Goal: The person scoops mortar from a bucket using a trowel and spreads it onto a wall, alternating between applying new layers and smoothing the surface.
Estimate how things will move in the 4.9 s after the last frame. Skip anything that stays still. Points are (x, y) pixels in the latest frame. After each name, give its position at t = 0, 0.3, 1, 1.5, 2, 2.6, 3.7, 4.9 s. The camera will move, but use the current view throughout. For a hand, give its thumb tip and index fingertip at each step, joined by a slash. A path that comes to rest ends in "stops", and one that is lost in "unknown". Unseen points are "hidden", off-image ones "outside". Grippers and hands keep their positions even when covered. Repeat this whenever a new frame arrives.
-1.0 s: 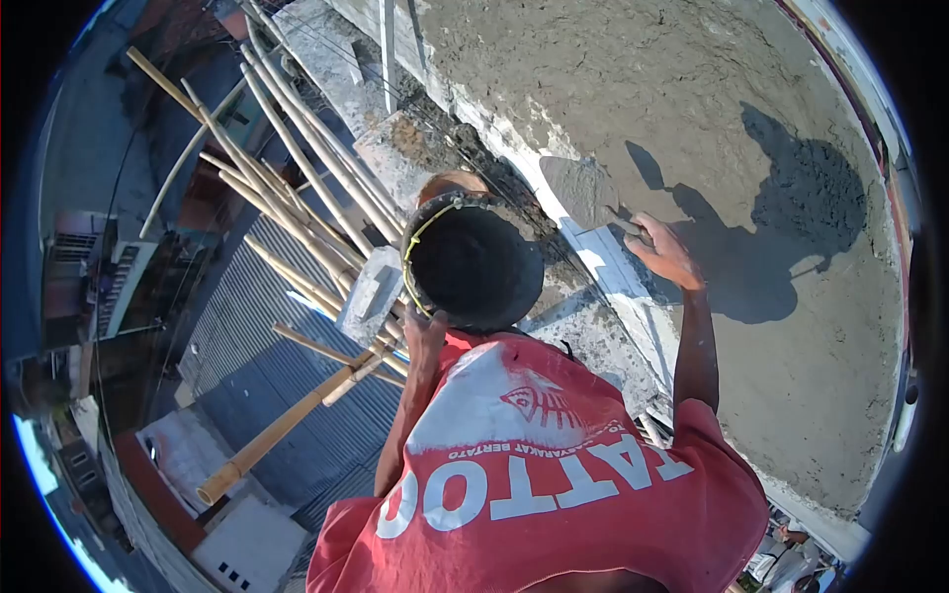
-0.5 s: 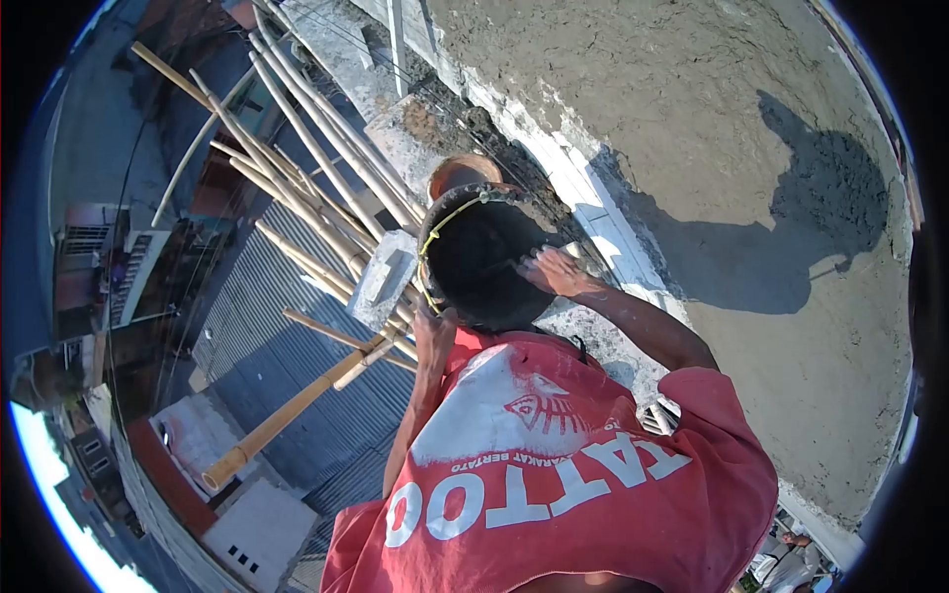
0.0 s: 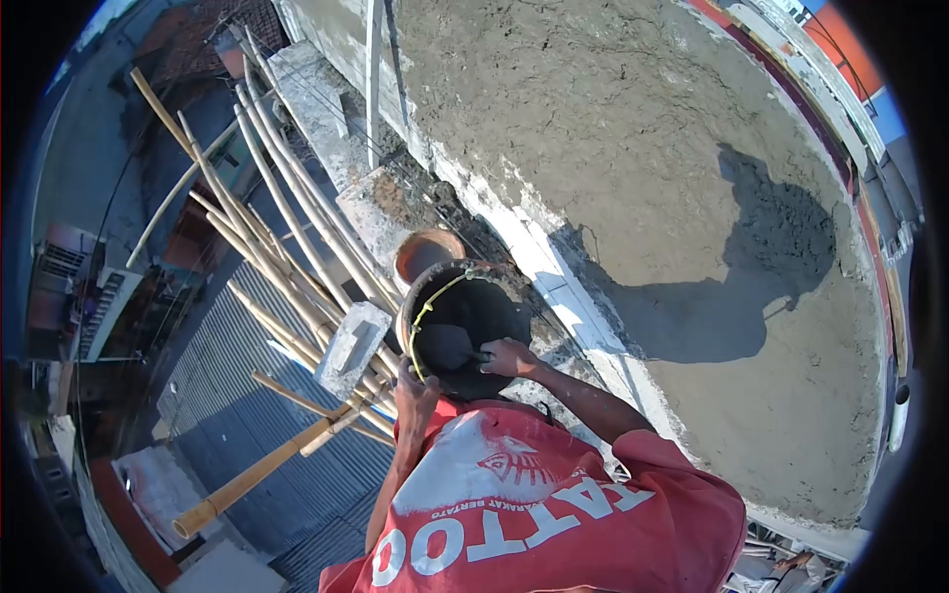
black mortar bucket with yellow handle: (466, 329) (456, 323) (360, 308) (392, 282) (394, 301) (417, 286) (346, 284) (433, 269)
metal trowel with wooden handle: (452, 350) (463, 327) (539, 58) (410, 277) (414, 293) (419, 315) (528, 169) (449, 295)
left hand: (431, 378)/(413, 357) (418, 371)/(405, 356) (343, 363)/(334, 353) (359, 327)/(354, 315) (394, 334)/(368, 321) (383, 329)/(373, 314) (317, 321)/(312, 317) (378, 297)/(376, 269)
right hand: (483, 368)/(487, 359) (499, 347)/(506, 336) (556, 83)/(575, 78) (434, 296)/(427, 282) (472, 303)/(467, 298) (451, 335)/(459, 323) (547, 188)/(556, 187) (464, 313)/(468, 307)

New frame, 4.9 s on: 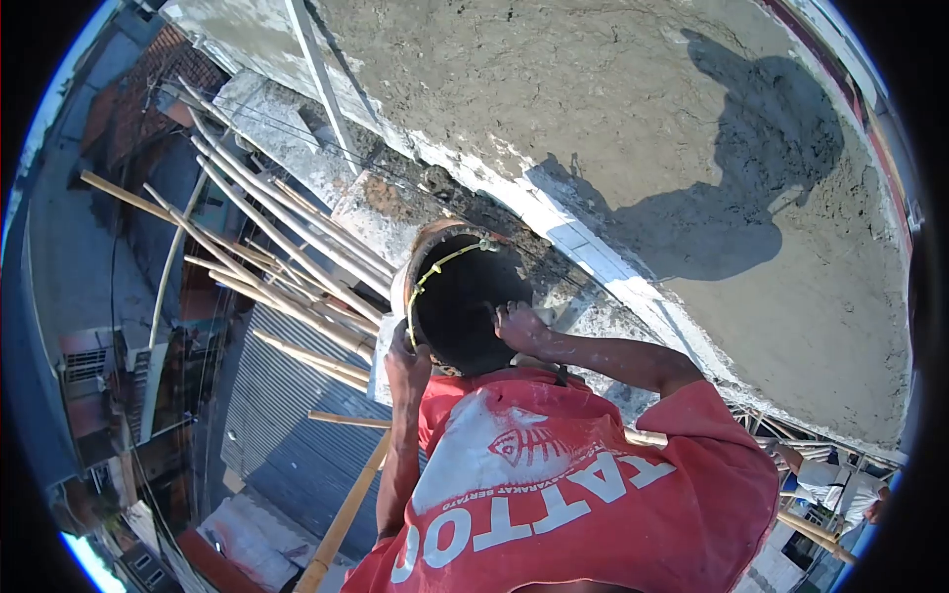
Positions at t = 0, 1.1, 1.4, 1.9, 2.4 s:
black mortar bucket with yellow handle: (464, 301) (404, 297) (374, 308) (410, 281) (460, 277)
metal trowel with wooden handle: (483, 308) (425, 302) (449, 145) (471, 234) (487, 245)
left hand: (418, 347)/(407, 319) (375, 345)/(369, 333) (359, 357)/(351, 349) (383, 326)/(377, 317) (425, 314)/(415, 296)
right hand: (503, 322)/(506, 315) (472, 307)/(481, 298) (472, 139)/(480, 144) (515, 257)/(513, 233) (501, 262)/(506, 256)

